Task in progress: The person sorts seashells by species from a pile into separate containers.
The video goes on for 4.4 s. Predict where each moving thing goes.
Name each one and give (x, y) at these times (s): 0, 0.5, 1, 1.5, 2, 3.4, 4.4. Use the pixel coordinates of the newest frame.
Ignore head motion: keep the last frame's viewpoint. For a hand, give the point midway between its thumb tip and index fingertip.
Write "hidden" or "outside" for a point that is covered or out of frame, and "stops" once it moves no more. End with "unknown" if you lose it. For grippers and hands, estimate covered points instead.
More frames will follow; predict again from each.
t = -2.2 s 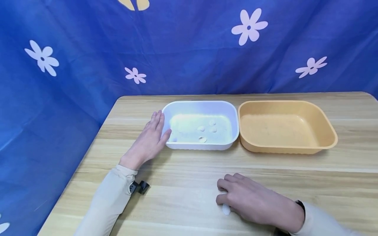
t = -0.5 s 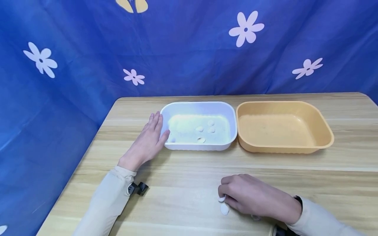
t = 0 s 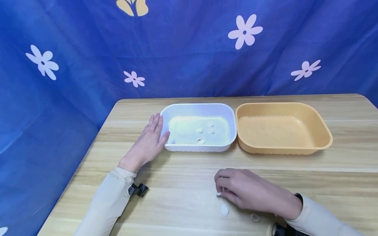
small white seashell: (219, 194) (210, 168) (202, 155) (195, 138) (194, 129) hidden (192, 132)
right hand: (211, 195) (202, 170) (195, 158) (181, 139) (180, 131) (181, 131) (186, 155)

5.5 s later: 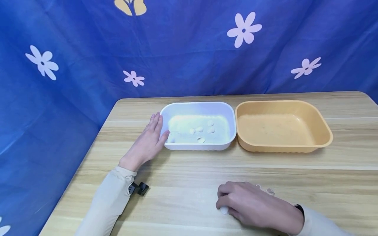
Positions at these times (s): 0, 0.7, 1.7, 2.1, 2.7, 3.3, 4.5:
white seashell: (224, 210) (223, 209) (221, 208) (220, 204) (217, 196) (216, 193) (209, 177)
right hand: (214, 214) (213, 211) (214, 208) (213, 204) (210, 196) (209, 192) (199, 178)

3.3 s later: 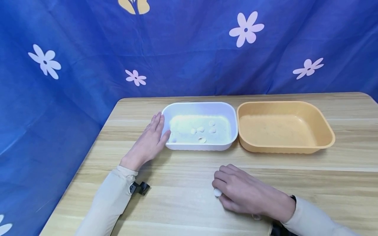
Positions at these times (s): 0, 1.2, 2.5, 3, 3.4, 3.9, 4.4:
white seashell: (217, 193) (211, 176) (204, 135) (204, 130) (205, 127) (204, 126) (202, 124)
left hand: (156, 122) (160, 121) (161, 120) (165, 123) unknown
right hand: (211, 192) (200, 177) (194, 136) (193, 132) (195, 128) (194, 126) (192, 124)

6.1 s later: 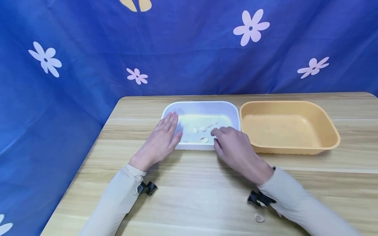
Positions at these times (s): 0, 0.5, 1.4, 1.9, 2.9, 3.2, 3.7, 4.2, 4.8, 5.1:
brown ribbed seashell: hidden hidden (275, 194) (274, 195) (287, 144) (279, 134) (273, 138) stops
right hand: (205, 136) (235, 169) (264, 195) (264, 197) (274, 145) (268, 135) (261, 139) (272, 133) (256, 176) (250, 187)

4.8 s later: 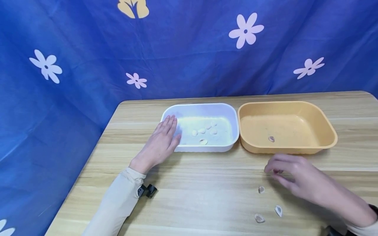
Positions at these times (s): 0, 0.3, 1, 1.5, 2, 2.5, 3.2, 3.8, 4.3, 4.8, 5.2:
small brown seashell: (261, 189) (261, 189) (260, 190) (261, 190) (262, 190) (261, 187) (260, 179) (278, 135) (273, 132) (275, 130) (277, 131)
right hand: (255, 175) (249, 187) (250, 192) (250, 194) (249, 193) (248, 191) (246, 183) (265, 138) (265, 132) (267, 131) (273, 128)

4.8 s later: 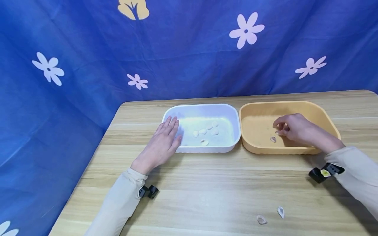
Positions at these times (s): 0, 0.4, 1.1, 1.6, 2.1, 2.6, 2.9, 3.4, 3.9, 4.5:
gray-white oval seashell: (281, 212) (281, 212) (281, 212) (272, 206) (265, 207) (264, 205) (263, 198) (268, 163) (272, 135) (266, 129)
right hand: (268, 131) (274, 128) (268, 211) (262, 211) (255, 212) (252, 208) (250, 201) (258, 167) (262, 135) (256, 130)

